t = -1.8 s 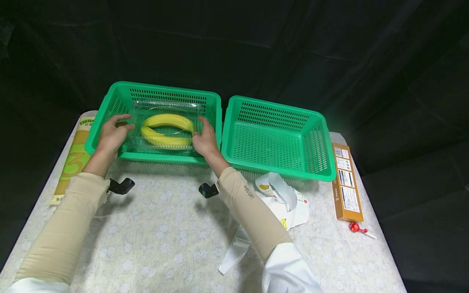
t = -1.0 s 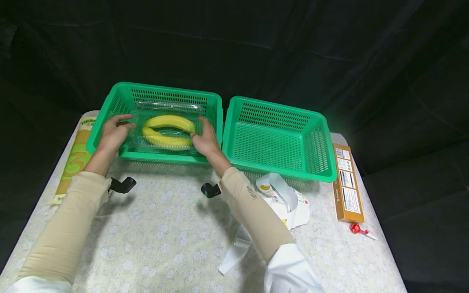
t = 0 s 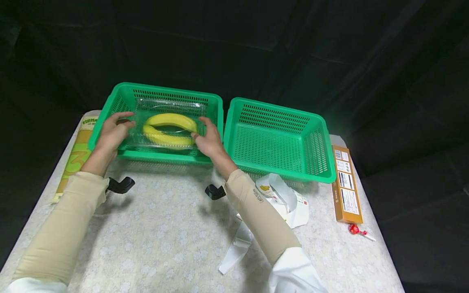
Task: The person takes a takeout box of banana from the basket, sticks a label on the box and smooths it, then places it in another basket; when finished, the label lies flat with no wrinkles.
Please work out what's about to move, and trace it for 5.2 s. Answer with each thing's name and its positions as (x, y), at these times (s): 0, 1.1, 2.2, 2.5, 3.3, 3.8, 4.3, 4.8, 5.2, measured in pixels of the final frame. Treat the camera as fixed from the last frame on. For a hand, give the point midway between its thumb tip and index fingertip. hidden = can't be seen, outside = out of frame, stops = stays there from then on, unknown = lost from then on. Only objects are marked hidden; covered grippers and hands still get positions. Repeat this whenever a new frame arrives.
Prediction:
left hand: (147, 118) (147, 118) (145, 122) (144, 122) (145, 121) (144, 119) (142, 117) (143, 123) (140, 129)
right hand: (206, 126) (207, 125) (208, 127) (209, 127) (210, 128) (211, 127) (215, 126) (215, 134) (214, 142)

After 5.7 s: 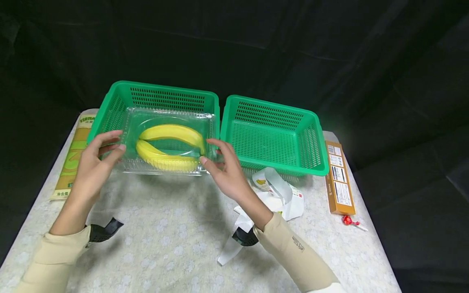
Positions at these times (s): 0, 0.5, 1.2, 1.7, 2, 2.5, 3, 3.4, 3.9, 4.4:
clear plastic box of bananas: (169, 142) (173, 158) (179, 184) (184, 196) (190, 195) (192, 190) (192, 187) stops
left hand: (137, 139) (140, 153) (145, 181) (157, 191) (165, 190) (167, 185) (168, 181) (167, 181) (163, 180) (161, 180)
right hand: (214, 149) (222, 165) (229, 189) (231, 201) (235, 200) (236, 196) (236, 192) (236, 190) (249, 207) (247, 233)

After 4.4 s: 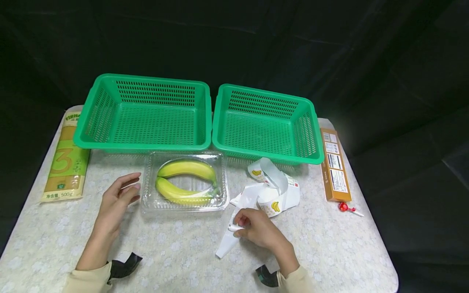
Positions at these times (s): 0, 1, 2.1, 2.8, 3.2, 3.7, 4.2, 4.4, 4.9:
left hand: (153, 176) (218, 205) (217, 209) (222, 221) (226, 223) (229, 227) (226, 224) (226, 225) (222, 223)
right hand: (244, 225) (227, 210) (224, 205) (225, 203) (224, 204) (223, 204) (222, 205) (223, 203) (222, 201)

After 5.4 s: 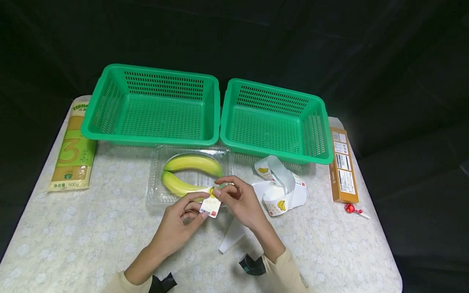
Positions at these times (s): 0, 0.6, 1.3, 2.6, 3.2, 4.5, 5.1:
white banana sticker label: (210, 203) (199, 178) (196, 171) (197, 170) (196, 171) (201, 169) (200, 169)
left hand: (219, 202) (207, 180) (205, 169) (207, 170) (206, 167) stops
right hand: (224, 186) (210, 165) (205, 159) (209, 155) (208, 156) (211, 177) (210, 171)

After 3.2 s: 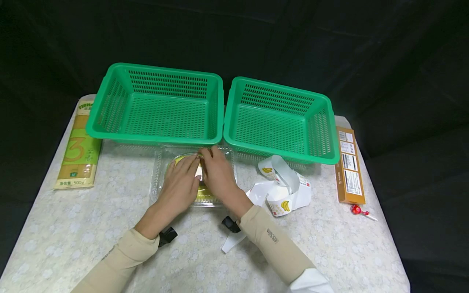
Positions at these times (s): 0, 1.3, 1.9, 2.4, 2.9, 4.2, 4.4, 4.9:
left hand: (209, 166) (212, 164) (211, 164) (214, 165) (197, 156) (174, 162) stops
right hand: (211, 155) (214, 177) (213, 171) (215, 189) (230, 182) (243, 164) stops

